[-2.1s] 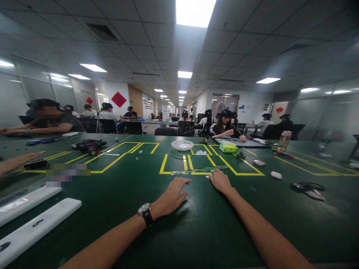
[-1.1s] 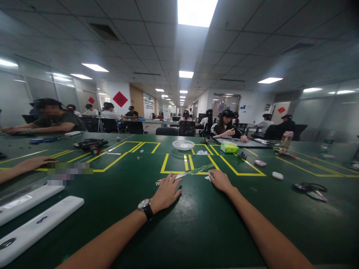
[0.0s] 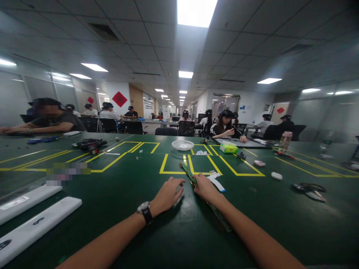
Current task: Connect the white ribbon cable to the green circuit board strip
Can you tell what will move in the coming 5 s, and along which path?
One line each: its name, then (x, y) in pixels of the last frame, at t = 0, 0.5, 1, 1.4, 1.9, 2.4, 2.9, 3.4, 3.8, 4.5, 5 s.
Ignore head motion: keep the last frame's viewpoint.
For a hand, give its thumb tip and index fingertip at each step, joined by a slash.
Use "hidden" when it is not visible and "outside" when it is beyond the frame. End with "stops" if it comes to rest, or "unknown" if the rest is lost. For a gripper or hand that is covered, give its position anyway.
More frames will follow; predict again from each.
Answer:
green circuit board strip: (199, 191) (189, 196) (180, 205) (168, 199) (168, 199) (168, 200) (167, 200) (168, 201) (169, 202) (172, 201) (172, 203)
white ribbon cable: (215, 181) (215, 181) (215, 181) (209, 177) (200, 192) (201, 200) (189, 207) (189, 209) (191, 208) (197, 210) (196, 208)
left hand: (184, 189)/(187, 183) (180, 184)/(181, 177) (176, 180)/(177, 183) (170, 179)/(177, 177) (174, 177)/(177, 175) (174, 177)/(174, 171) (172, 176)/(174, 169) (174, 177)/(175, 170) (175, 177)/(177, 171) (180, 179)/(184, 176) (179, 179)/(183, 176)
right hand: (197, 187)/(192, 178) (189, 194)/(182, 187) (186, 188)/(182, 179) (205, 179)/(209, 178) (198, 184)/(197, 180) (194, 186)/(195, 182) (182, 186)/(186, 192) stops

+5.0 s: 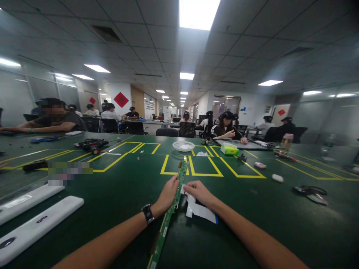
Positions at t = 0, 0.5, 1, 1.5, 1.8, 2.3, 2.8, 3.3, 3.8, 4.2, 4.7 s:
green circuit board strip: (173, 204) (173, 204) (178, 199) (191, 181) (193, 179) (190, 178) (191, 177) (191, 177) (190, 177) (189, 178) (201, 200)
white ribbon cable: (197, 209) (198, 210) (202, 200) (213, 188) (211, 183) (204, 182) (205, 181) (205, 181) (205, 181) (207, 180) (216, 183)
left hand: (181, 180)/(185, 177) (181, 179)/(185, 176) (176, 175)/(173, 169) (175, 175)/(176, 170) (177, 178)/(179, 173) (178, 179)/(180, 173) (178, 180)/(181, 175) (179, 182)/(182, 178) (181, 187)/(184, 182) (182, 193)/(186, 188) (196, 210)/(205, 207)
right hand: (183, 187)/(188, 195) (184, 187)/(189, 194) (192, 179)/(194, 187) (211, 178)/(211, 177) (212, 176)/(212, 176) (205, 179)/(203, 177) (207, 179)/(204, 176) (207, 179)/(203, 176) (207, 178)/(203, 176) (210, 177)/(208, 177) (192, 184)/(196, 179)

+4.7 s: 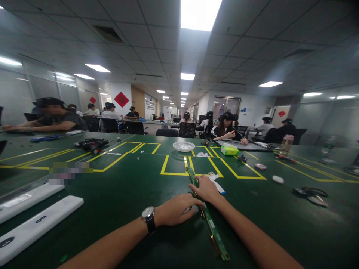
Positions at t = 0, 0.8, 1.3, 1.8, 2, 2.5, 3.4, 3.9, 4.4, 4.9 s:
green circuit board strip: (201, 200) (190, 198) (189, 206) (181, 206) (180, 206) (177, 204) stops
white ribbon cable: (217, 184) (217, 184) (209, 178) (199, 187) (201, 193) (193, 206) (197, 207) stops
left hand: (196, 210)/(205, 207) (181, 183)/(184, 181) (180, 180)/(180, 182) (176, 179)/(178, 171) (176, 178)/(178, 170) (176, 177)/(177, 169) (178, 176)/(179, 170) (177, 175)/(178, 170) (180, 177)/(179, 170) (179, 177)/(178, 170)
right hand: (192, 184)/(196, 179) (186, 193)/(183, 191) (205, 178)/(208, 174) (200, 183)/(200, 182) (201, 185)/(198, 179) (188, 186)/(187, 188) (184, 186)/(188, 191) stops

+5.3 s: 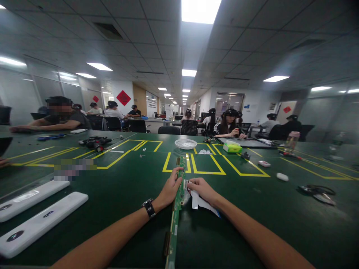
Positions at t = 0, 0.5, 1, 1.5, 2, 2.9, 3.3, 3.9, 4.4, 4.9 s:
green circuit board strip: (178, 200) (178, 201) (179, 200) (177, 200) (178, 199) (178, 201) (191, 178) (178, 181) (181, 189) (184, 202)
white ribbon cable: (200, 202) (201, 202) (199, 203) (200, 203) (199, 203) (202, 203) (213, 188) (201, 181) (203, 185) (203, 186)
left hand: (182, 177)/(183, 169) (181, 176)/(182, 168) (181, 175)/(181, 167) (182, 176)/(182, 167) (180, 175)/(180, 166) (185, 178)/(180, 163) (168, 164)/(165, 158) (168, 164)/(170, 160) (185, 190)/(187, 189) (187, 190)/(190, 180)
right hand: (186, 185)/(190, 190) (186, 184)/(189, 191) (186, 181)/(189, 188) (186, 183)/(190, 189) (186, 183)/(189, 189) (186, 184)/(190, 192) (212, 172)/(214, 174) (202, 179)/(200, 177) (204, 177)/(202, 177) (194, 185)/(193, 180)

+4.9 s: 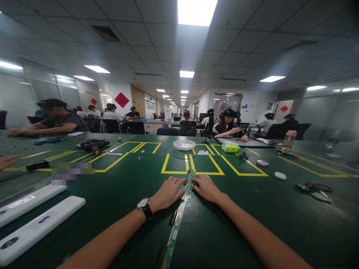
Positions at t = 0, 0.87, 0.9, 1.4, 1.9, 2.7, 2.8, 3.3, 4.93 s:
green circuit board strip: (183, 203) (171, 200) (171, 200) (169, 203) (169, 203) (168, 203) (168, 203) (171, 206) (196, 174)
white ribbon cable: (201, 186) (202, 187) (202, 188) (194, 210) (193, 213) (193, 212) (193, 212) (199, 213) (210, 187)
left hand: (185, 191)/(188, 181) (178, 185)/(176, 172) (177, 185)/(175, 171) (177, 176)/(175, 169) (177, 175)/(174, 166) (175, 174)/(173, 165) (176, 174)/(173, 166) (180, 178)/(181, 171) (175, 177)/(179, 172)
right hand: (192, 186)/(191, 181) (201, 181)/(204, 181) (200, 182)/(203, 181) (184, 187)/(187, 194) (181, 190)/(184, 197) (181, 189)/(183, 196) (181, 189)/(183, 197) (182, 192)/(186, 199) (209, 177)/(211, 174)

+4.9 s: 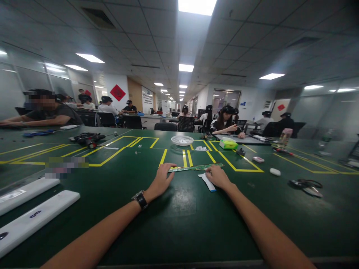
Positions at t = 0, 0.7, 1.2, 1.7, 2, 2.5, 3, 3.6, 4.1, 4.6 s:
green circuit board strip: (194, 169) (194, 165) (197, 164) (197, 164) (200, 163) (198, 165) (195, 164) (190, 165) (192, 171) (197, 176)
white ribbon cable: (208, 182) (208, 176) (209, 173) (209, 173) (211, 173) (209, 173) (208, 173) (209, 170) (217, 172) (217, 172)
left hand: (173, 172)/(177, 167) (184, 189)/(190, 185) (184, 192)/(191, 187) (185, 192)/(191, 188) (185, 192)/(191, 187) (185, 193)/(191, 188) (185, 193)/(191, 188) (173, 178)/(174, 174) (188, 198)/(192, 195) (195, 214)/(206, 213)
right hand: (207, 172)/(208, 169) (209, 171)/(208, 170) (211, 170)/(210, 169) (210, 170)/(209, 169) (212, 169)/(213, 170) (212, 170)/(210, 168) (210, 170)/(208, 168) (207, 168)/(207, 164) (204, 194)/(199, 196) (194, 179)/(198, 181)

